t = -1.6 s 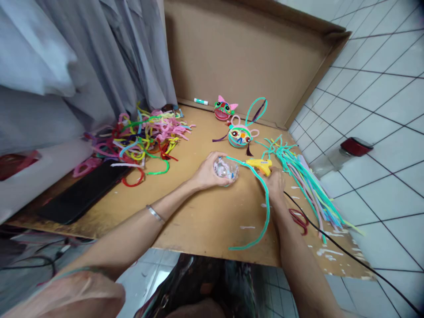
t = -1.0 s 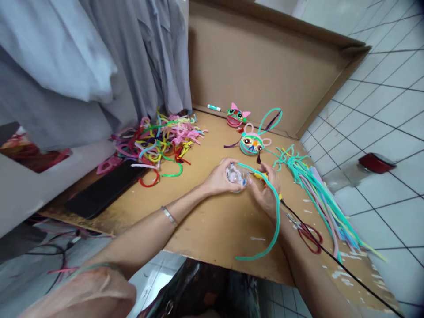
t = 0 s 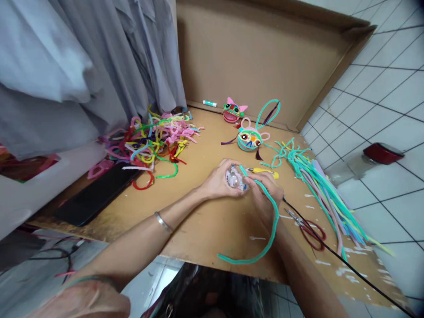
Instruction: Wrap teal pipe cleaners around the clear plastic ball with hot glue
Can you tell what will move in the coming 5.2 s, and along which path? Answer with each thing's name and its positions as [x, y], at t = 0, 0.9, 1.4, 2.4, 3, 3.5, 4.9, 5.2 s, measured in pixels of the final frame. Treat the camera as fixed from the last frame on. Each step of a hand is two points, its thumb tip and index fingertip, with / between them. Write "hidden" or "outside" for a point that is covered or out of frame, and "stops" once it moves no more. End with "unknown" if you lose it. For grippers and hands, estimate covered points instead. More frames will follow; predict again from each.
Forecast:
teal pipe cleaner strand: [276, 223] [282, 233] [282, 233] [288, 236] [287, 236] [279, 239] [276, 236] [276, 236]

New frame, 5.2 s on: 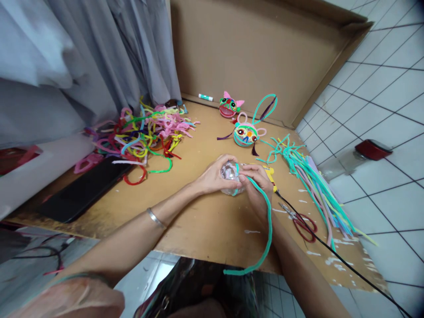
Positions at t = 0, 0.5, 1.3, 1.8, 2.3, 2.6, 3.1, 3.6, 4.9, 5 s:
clear plastic ball: [230, 175] [229, 176] [230, 176] [231, 177] [230, 177] [230, 175] [227, 171] [224, 166] [226, 169] [227, 169]
teal pipe cleaner strand: [270, 230] [267, 229] [263, 226] [267, 229] [259, 227] [257, 224] [252, 207] [240, 196] [247, 200] [247, 201]
yellow hot glue gun: [269, 172] [269, 172] [269, 172] [269, 172] [269, 172] [269, 172] [264, 171] [270, 178] [260, 168] [261, 169]
left hand: [241, 185]/[237, 165] [238, 184]/[237, 166] [239, 185]/[237, 166] [238, 186]/[238, 168] [238, 184]/[237, 167] [239, 183]/[236, 165] [232, 170]/[225, 156] [227, 162]/[220, 153] [233, 173]/[225, 156] [233, 173]/[225, 155]
right hand: [240, 176]/[237, 175] [238, 179]/[238, 174] [243, 178]/[241, 176] [245, 178]/[241, 178] [243, 178]/[243, 171] [244, 179]/[242, 171] [262, 169]/[268, 173] [246, 163]/[242, 166] [264, 163]/[267, 167] [259, 169]/[269, 173]

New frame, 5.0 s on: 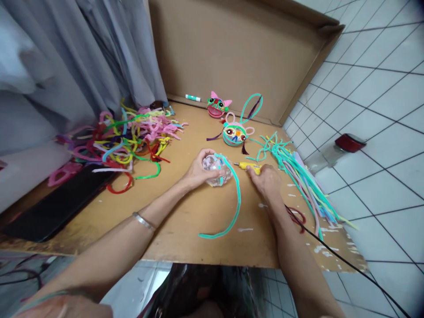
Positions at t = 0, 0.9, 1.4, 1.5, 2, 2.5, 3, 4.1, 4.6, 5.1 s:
yellow hot glue gun: [251, 167] [253, 155] stops
right hand: [249, 167]/[259, 171] [253, 163]/[260, 158] stops

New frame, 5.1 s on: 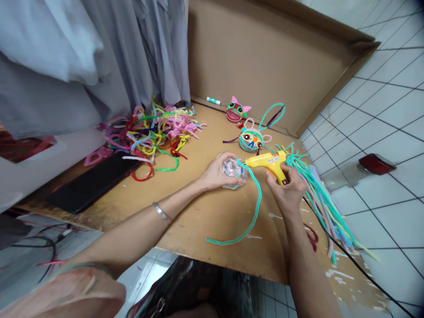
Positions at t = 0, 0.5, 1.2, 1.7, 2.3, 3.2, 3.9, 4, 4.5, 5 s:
yellow hot glue gun: [268, 163] [269, 162] [268, 162] [268, 162] [268, 162] [268, 162] [268, 162] [269, 162] [270, 162] [272, 174]
right hand: [268, 172]/[275, 169] [268, 172]/[276, 169] [269, 172]/[276, 169] [268, 172]/[276, 168] [269, 172]/[277, 169] [269, 172]/[276, 169] [270, 172]/[277, 169] [270, 172]/[276, 168] [270, 172]/[278, 168] [270, 176]/[275, 180]

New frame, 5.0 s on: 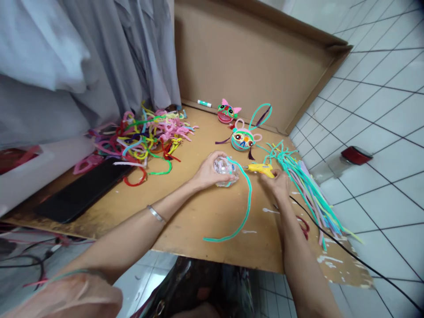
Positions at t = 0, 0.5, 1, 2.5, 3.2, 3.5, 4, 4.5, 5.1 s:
teal pipe cleaner strand: [250, 201] [251, 200] [253, 201] [282, 193] [282, 191] [281, 191] [284, 194] [285, 195] [286, 200]
yellow hot glue gun: [262, 170] [259, 172] [266, 178] stops
left hand: [233, 178]/[226, 158] [234, 177]/[227, 159] [232, 176]/[227, 158] [234, 179]/[229, 162] [235, 180]/[230, 163] stops
right hand: [261, 172]/[267, 176] [259, 169]/[268, 161] [239, 166]/[233, 164] [237, 173]/[234, 175] stops

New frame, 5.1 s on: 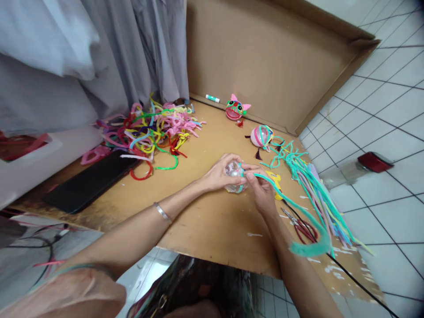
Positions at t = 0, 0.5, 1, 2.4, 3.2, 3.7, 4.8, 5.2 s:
teal pipe cleaner strand: [298, 207] [298, 207] [293, 208] [295, 210] [284, 208] [284, 208] [278, 211] [296, 207]
left hand: [244, 181]/[241, 164] [244, 181]/[241, 164] [244, 181]/[240, 164] [246, 178]/[244, 166] [245, 177]/[243, 166] [242, 197]/[244, 164] [243, 190]/[243, 165] [242, 190]/[242, 164]

